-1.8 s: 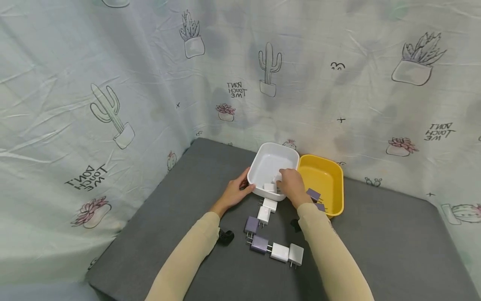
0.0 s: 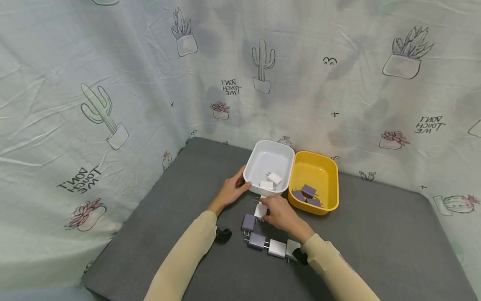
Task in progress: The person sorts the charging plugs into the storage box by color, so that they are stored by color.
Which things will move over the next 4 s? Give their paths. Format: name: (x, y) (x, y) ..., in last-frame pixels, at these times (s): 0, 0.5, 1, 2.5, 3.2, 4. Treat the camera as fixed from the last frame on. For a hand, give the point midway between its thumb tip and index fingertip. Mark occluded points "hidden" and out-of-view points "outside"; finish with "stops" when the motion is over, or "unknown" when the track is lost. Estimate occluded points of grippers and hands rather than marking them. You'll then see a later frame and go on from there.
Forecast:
white charging plug: (260, 211) (261, 212) (261, 210) (265, 177) (259, 175) (259, 171)
right hand: (259, 212) (259, 216) (260, 212) (266, 173) (262, 174) (294, 146)

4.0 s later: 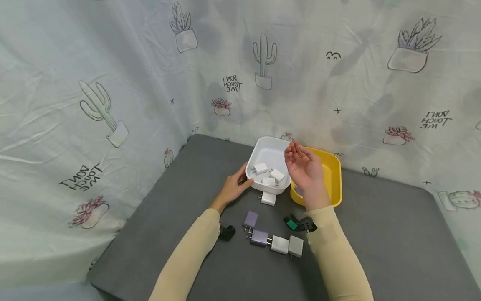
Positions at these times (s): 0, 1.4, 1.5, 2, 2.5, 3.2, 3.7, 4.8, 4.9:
white charging plug: (280, 245) (280, 245) (280, 245) (280, 244) (279, 244) (279, 196) (269, 179) (260, 177) (257, 177)
right hand: (296, 143) (277, 234) (278, 239) (277, 245) (277, 244) (276, 198) (266, 180) (260, 173) (263, 172)

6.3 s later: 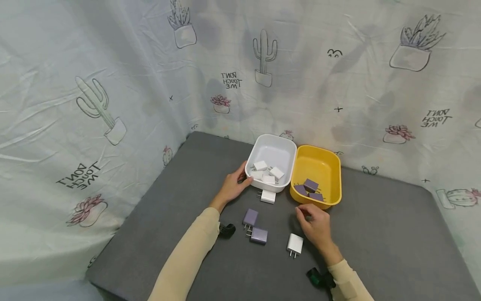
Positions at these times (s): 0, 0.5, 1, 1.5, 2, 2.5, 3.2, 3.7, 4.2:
white charging plug: (295, 243) (295, 243) (295, 243) (296, 243) (296, 242) (294, 211) (283, 175) (274, 169) (271, 171)
right hand: (296, 211) (298, 216) (301, 213) (296, 241) (297, 246) (295, 214) (283, 177) (274, 169) (271, 170)

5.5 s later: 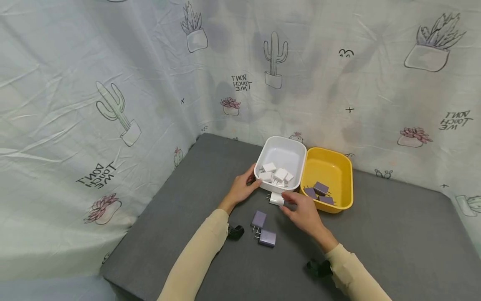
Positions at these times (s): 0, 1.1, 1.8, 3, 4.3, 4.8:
white charging plug: (277, 199) (276, 199) (275, 201) (290, 177) stops
right hand: (280, 201) (278, 204) (278, 205) (293, 180) (288, 179) (269, 200)

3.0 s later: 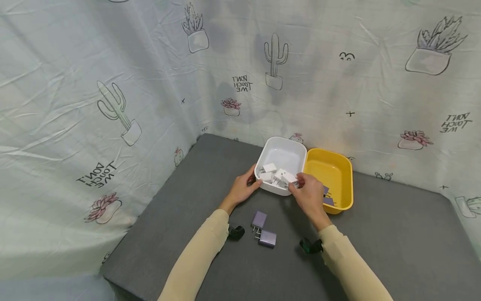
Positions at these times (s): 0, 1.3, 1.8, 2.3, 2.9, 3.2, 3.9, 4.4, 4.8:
purple charging plug: (259, 220) (259, 220) (259, 220) (259, 219) (259, 219) (264, 211) (299, 186) (313, 179) (311, 179)
right hand: (292, 181) (287, 180) (267, 201) (257, 220) (256, 221) (262, 212) (299, 186) (315, 178) (311, 178)

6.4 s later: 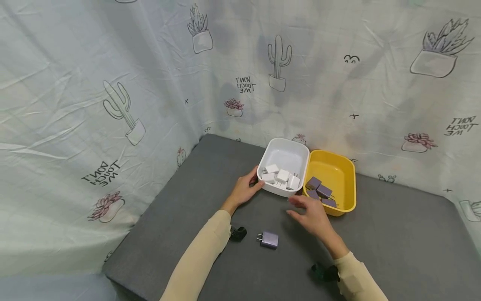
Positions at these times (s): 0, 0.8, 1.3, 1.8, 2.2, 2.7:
purple charging plug: (270, 240) (269, 240) (282, 219) (308, 196) (327, 189) (324, 192)
right hand: (286, 208) (262, 242) (276, 219) (304, 196) (329, 187) (337, 190)

